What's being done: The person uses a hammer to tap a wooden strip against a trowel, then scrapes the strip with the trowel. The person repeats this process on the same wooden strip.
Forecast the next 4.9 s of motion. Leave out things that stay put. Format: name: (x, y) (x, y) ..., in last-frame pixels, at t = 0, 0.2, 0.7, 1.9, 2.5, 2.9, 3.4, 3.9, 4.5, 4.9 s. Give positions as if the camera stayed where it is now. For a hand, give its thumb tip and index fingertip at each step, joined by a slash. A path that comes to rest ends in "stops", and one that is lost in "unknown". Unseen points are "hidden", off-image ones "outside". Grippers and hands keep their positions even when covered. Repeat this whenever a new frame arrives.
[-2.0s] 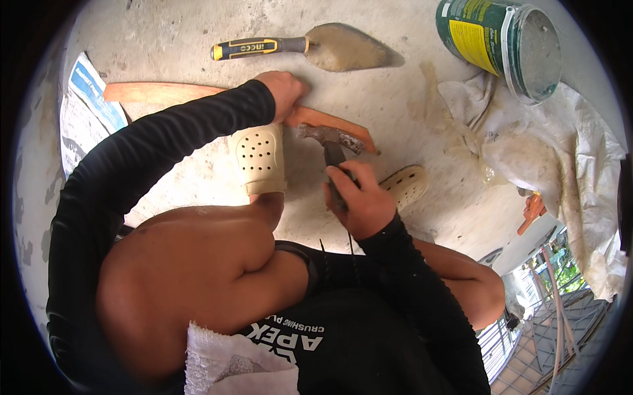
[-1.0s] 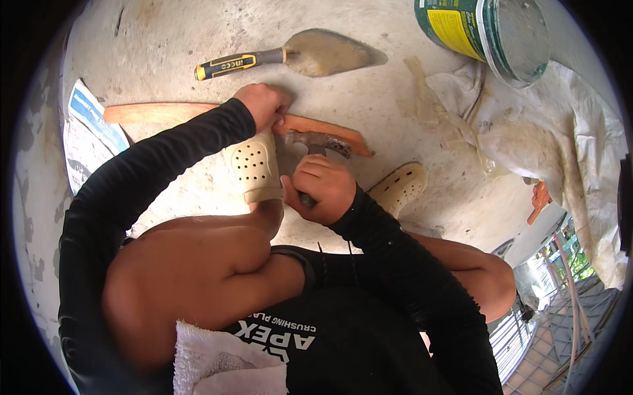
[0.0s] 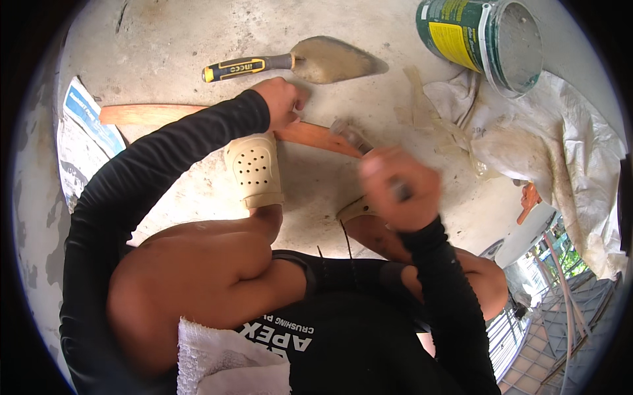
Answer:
claw hammer with black handle: (364, 145) (401, 98) (418, 94) (428, 102) stops
long reddish wooden strip: (206, 114) (194, 110) (194, 110) (317, 61) (428, 14) (544, 82) hidden hidden hidden hidden
trowel with yellow and gray handle: (313, 60) (313, 60) (313, 60) outside hidden outside hidden hidden hidden hidden
left hand: (292, 119)/(294, 109) (313, 109)/(312, 95) (281, 128)/(280, 115) outside unknown
right hand: (363, 173)/(375, 178) (437, 102)/(427, 100) (461, 116)/(475, 119) (340, 52)/(330, 69) outside (483, 74)/(487, 66) (550, 390)/(562, 376) unknown

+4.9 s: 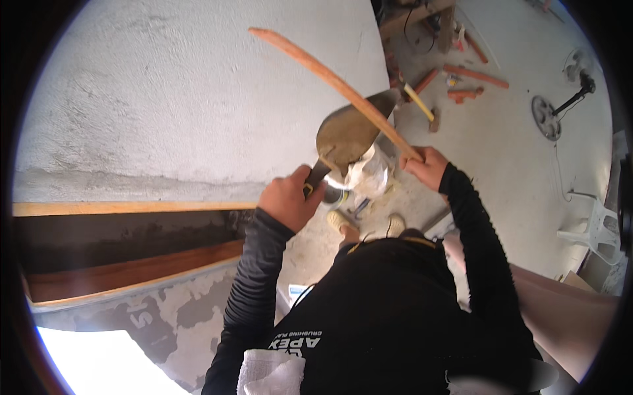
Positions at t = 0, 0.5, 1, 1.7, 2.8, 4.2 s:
long reddish wooden strip: (376, 117) (345, 185) (386, 137) (296, 284) (249, 307) (253, 289)
trowel with yellow and gray handle: (342, 140) (318, 167) (306, 182) (276, 261) (241, 289) (241, 282)
left hand: (321, 185)/(307, 181) (294, 211)/(281, 206) (298, 222)/(291, 224) (293, 287)/(297, 298) (253, 317)/(250, 324) (252, 312)/(248, 320)
right hand: (399, 166)/(401, 170) (377, 194)/(382, 193) (405, 170)/(409, 166) (328, 275)/(327, 267) (265, 298)/(267, 291) (277, 295)/(279, 289)

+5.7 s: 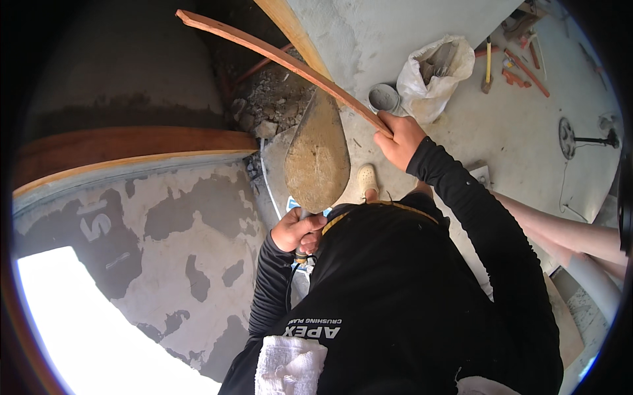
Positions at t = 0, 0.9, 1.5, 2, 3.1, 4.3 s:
long reddish wooden strip: (346, 99) (322, 150) (343, 107) (334, 188) (374, 106) (397, 165)
trowel with yellow and gray handle: (316, 176) (304, 171) (302, 172) (315, 156) (314, 164) (277, 151)
left hand: (324, 220)/(314, 226) (294, 192)/(319, 210) (295, 195)/(314, 221) (301, 194)/(315, 210) (296, 187)/(310, 208) (266, 170)/(286, 189)
right hand: (375, 134)/(382, 130) (371, 159)/(369, 141) (385, 141)/(390, 130) (386, 185)/(388, 171) (407, 142)/(415, 138) (442, 188)/(449, 182)

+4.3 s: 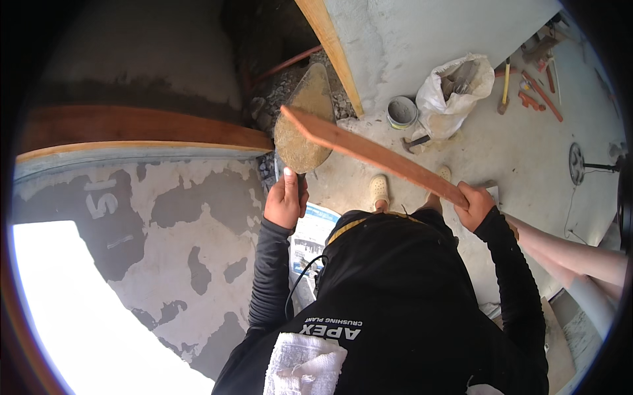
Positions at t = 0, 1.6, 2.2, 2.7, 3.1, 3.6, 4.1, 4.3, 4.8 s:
long reddish wooden strip: (415, 175) (425, 161) (418, 168) (420, 160) (441, 122) (424, 135) (407, 168) (432, 140) (424, 159)
trowel with yellow and gray handle: (302, 148) (309, 143) (310, 138) (317, 140) (327, 135) (343, 136) (351, 137) (352, 132) (348, 146)
left hand: (289, 166)/(305, 188) (293, 166)/(306, 188) (295, 161)/(307, 180) (300, 161)/(314, 183) (320, 163)/(325, 181) (339, 166)/(339, 174) (348, 162)/(347, 171) (349, 159)/(348, 169) (338, 173)/(324, 163)
right hand: (457, 201)/(464, 196) (466, 200)/(470, 197) (458, 204)/(462, 201) (450, 201)/(454, 197) (453, 174)/(455, 174) (442, 171)/(447, 169) (438, 187)/(444, 184) (443, 181)/(446, 179) (442, 196)/(448, 192)

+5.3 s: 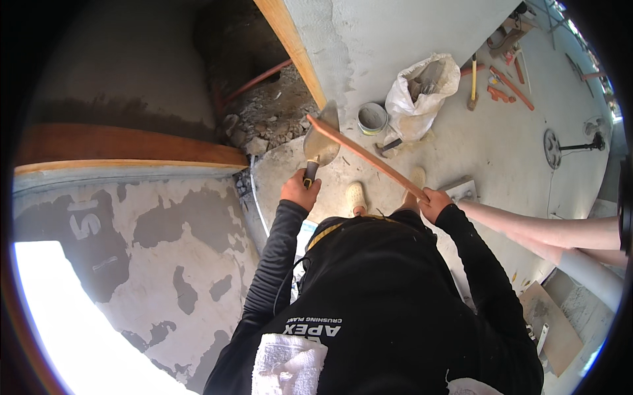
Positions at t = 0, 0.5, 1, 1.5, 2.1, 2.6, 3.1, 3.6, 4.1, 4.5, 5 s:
long reddish wooden strip: (393, 173) (409, 178) (406, 183) (407, 185) (414, 164) (411, 168) (407, 158) (398, 192) (403, 183) (432, 144) (397, 186)
trowel with yellow and gray handle: (319, 150) (324, 142) (319, 140) (326, 139) (317, 146) (315, 149) (303, 128) (295, 128) (310, 128) (307, 131) (318, 133)
left hand: (316, 180)/(306, 174) (321, 175)/(311, 166) (315, 172)/(306, 161) (310, 175)/(303, 161) (285, 173)/(288, 156) (281, 174)/(286, 156) (290, 164)/(282, 156) (299, 161)/(292, 160) (303, 169)/(295, 162) (300, 171)/(290, 163) (310, 173)/(302, 166)
right hand: (419, 202)/(423, 199) (439, 205)/(443, 204) (439, 207)/(443, 207) (442, 207)/(445, 205) (450, 199)/(451, 198) (449, 196)/(452, 193) (445, 197)/(448, 195) (434, 216)/(439, 212) (442, 201)/(445, 200) (452, 188)/(454, 188) (435, 209)/(439, 207)

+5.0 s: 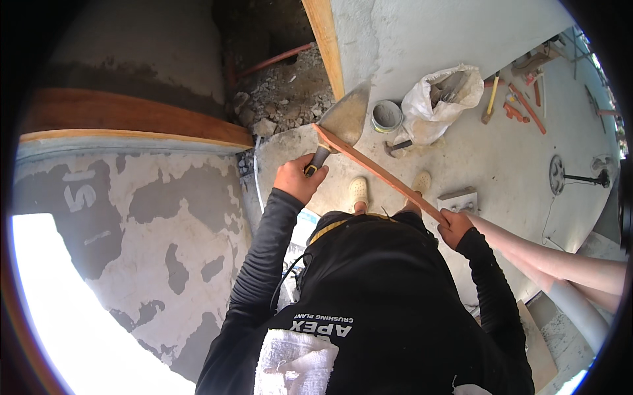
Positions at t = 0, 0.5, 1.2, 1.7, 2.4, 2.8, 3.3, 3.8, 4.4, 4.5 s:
long reddish wooden strip: (408, 193) (425, 169) (409, 185) (423, 154) (419, 146) (420, 153) (384, 170) (409, 164) (382, 191) (387, 186)
trowel with yellow and gray handle: (339, 128) (334, 132) (340, 127) (367, 145) (356, 143) (343, 129) (352, 126) (340, 133) (337, 146) (345, 142)
left hand: (326, 169)/(317, 160) (323, 168)/(313, 161) (329, 167)/(318, 156) (359, 183)/(342, 176) (348, 180)/(333, 177) (343, 169)/(327, 168) (348, 177)/(335, 166) (333, 178)/(324, 166) (325, 185)/(314, 172) (325, 187)/(316, 173)
right hand: (442, 221)/(447, 219) (448, 211)/(450, 209) (439, 211)/(443, 210) (432, 200)/(429, 202) (431, 187)/(439, 182) (436, 189)/(446, 183) (412, 195)/(421, 188) (439, 193)/(446, 190) (414, 216)/(420, 203) (417, 209)/(423, 197)

